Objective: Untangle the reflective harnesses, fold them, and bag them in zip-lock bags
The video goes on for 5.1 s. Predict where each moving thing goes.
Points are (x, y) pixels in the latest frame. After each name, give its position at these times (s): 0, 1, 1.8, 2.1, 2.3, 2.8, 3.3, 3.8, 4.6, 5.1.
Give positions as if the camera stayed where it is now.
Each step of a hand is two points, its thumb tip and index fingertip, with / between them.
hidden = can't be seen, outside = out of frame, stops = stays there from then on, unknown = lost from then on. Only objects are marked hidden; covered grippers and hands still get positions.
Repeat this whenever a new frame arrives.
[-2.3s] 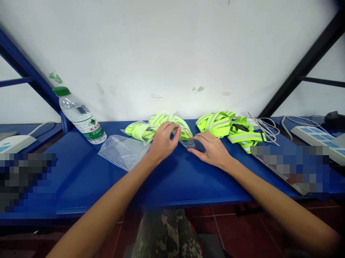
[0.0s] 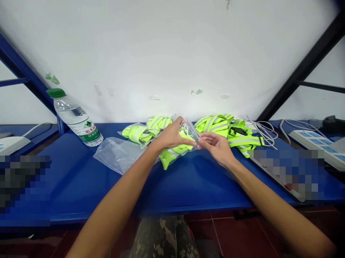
zip-lock bag with folded reflective harness: (177, 148) (180, 148) (180, 149) (180, 149) (181, 151) (181, 154) (184, 156) (184, 157) (183, 151) (186, 147)
left hand: (196, 145)/(186, 128) (191, 126)/(190, 126) (186, 122)/(185, 126) (187, 123)/(186, 126) (190, 126)/(189, 127) (194, 132)/(193, 136) (199, 136)/(197, 139) (197, 131)/(197, 136) (187, 124)/(188, 127) (191, 125)/(185, 132)
right hand: (198, 142)/(199, 138) (196, 142)/(199, 137) (196, 141)/(198, 137) (197, 141)/(199, 138) (196, 141)/(199, 136) (195, 141)/(196, 143) (196, 140)/(197, 144) (197, 138)/(203, 148) (195, 142)/(207, 151) (201, 137)/(206, 148)

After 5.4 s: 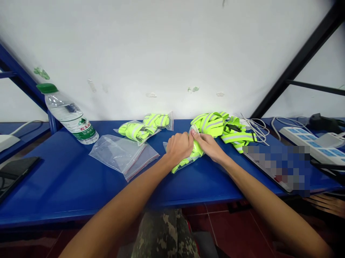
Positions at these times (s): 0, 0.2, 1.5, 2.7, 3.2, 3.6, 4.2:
zip-lock bag with folded reflective harness: (188, 153) (189, 153) (186, 142) (165, 124) (179, 126) stops
stack of empty clear zip-lock bags: (123, 155) (123, 155) (123, 155) (116, 158) (149, 150) (152, 149) (153, 150)
neon reflective harness with black buckle: (210, 123) (210, 123) (210, 123) (210, 123) (211, 123) (210, 118) (191, 129)
left hand: (192, 133)/(187, 142) (191, 132)/(187, 142) (180, 125)/(180, 133) (153, 165)/(150, 156) (181, 141)/(179, 137) (191, 136)/(187, 128) (182, 120)/(186, 119)
right hand: (191, 133)/(194, 142) (192, 132)/(194, 143) (186, 131)/(190, 130) (182, 131)/(178, 123) (197, 129)/(203, 120) (209, 117)/(206, 111) (195, 120)/(196, 120)

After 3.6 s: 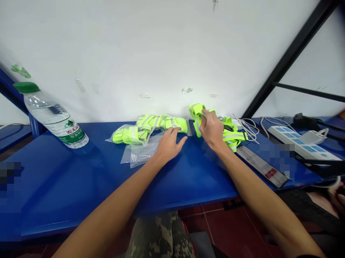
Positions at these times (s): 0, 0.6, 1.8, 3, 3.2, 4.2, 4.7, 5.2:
neon reflective harness with black buckle: (204, 119) (186, 130) (179, 129) (187, 125) (189, 124) (180, 140) (195, 130) (187, 135)
left hand: (186, 137)/(181, 129) (177, 122)/(180, 120) (170, 125)/(167, 122) (132, 105)/(130, 112) (105, 109)/(104, 113) (158, 109)/(163, 123) (161, 122)/(158, 110) (143, 100)/(144, 96)
right hand: (203, 118)/(200, 112) (190, 121)/(190, 121) (177, 141)/(178, 133) (227, 110)/(230, 109) (248, 106)/(253, 105) (168, 125)/(167, 125) (224, 68)/(221, 74) (208, 79)/(203, 89)

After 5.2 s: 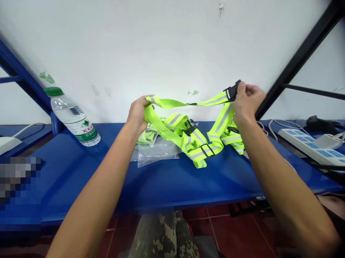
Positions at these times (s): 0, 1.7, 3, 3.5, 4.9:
neon reflective harness with black buckle: (194, 135) (190, 128) (190, 139) (191, 138) (204, 115)
left hand: (152, 101)/(153, 98) (116, 79)/(109, 76) unknown
right hand: (216, 81)/(209, 90) (241, 106)/(242, 108) (183, 115)/(184, 113) (193, 110)/(191, 111) (216, 60)/(218, 63)

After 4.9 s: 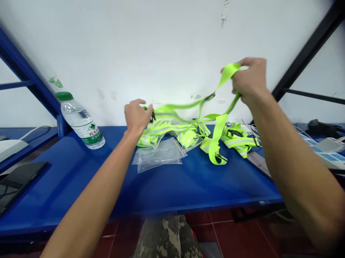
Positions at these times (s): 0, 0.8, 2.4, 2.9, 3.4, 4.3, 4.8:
neon reflective harness with black buckle: (208, 118) (208, 119) (206, 108) (209, 109) (189, 139) (191, 122) (194, 139)
left hand: (172, 107)/(167, 94) (172, 101)/(176, 89) unknown
right hand: (218, 67)/(220, 69) (217, 109)/(220, 105) (217, 97)/(220, 94) (222, 76)/(213, 75) (202, 116)/(203, 114) (205, 110)/(206, 103) (195, 135)/(192, 126)

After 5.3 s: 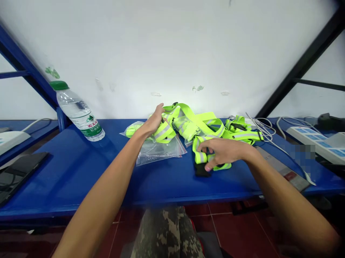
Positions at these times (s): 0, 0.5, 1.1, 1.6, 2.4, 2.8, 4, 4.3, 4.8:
neon reflective harness with black buckle: (194, 131) (195, 130) (196, 132) (216, 99) (199, 131) (188, 132) (179, 123) (181, 125) (184, 133)
left hand: (165, 108)/(166, 104) (173, 109)/(167, 104) (181, 125)/(177, 114) (147, 91)/(150, 93) (177, 113)/(180, 107) (177, 105)/(179, 108) (151, 97)/(153, 104) (158, 98)/(159, 106) (173, 106)/(174, 109)
right hand: (207, 170)/(201, 155) (178, 136)/(177, 128) (208, 162)/(195, 152) (283, 43)/(275, 49) (194, 110)/(202, 107) (190, 132)/(184, 114) (219, 94)/(221, 93) (216, 96)/(218, 91) (188, 124)/(186, 112)

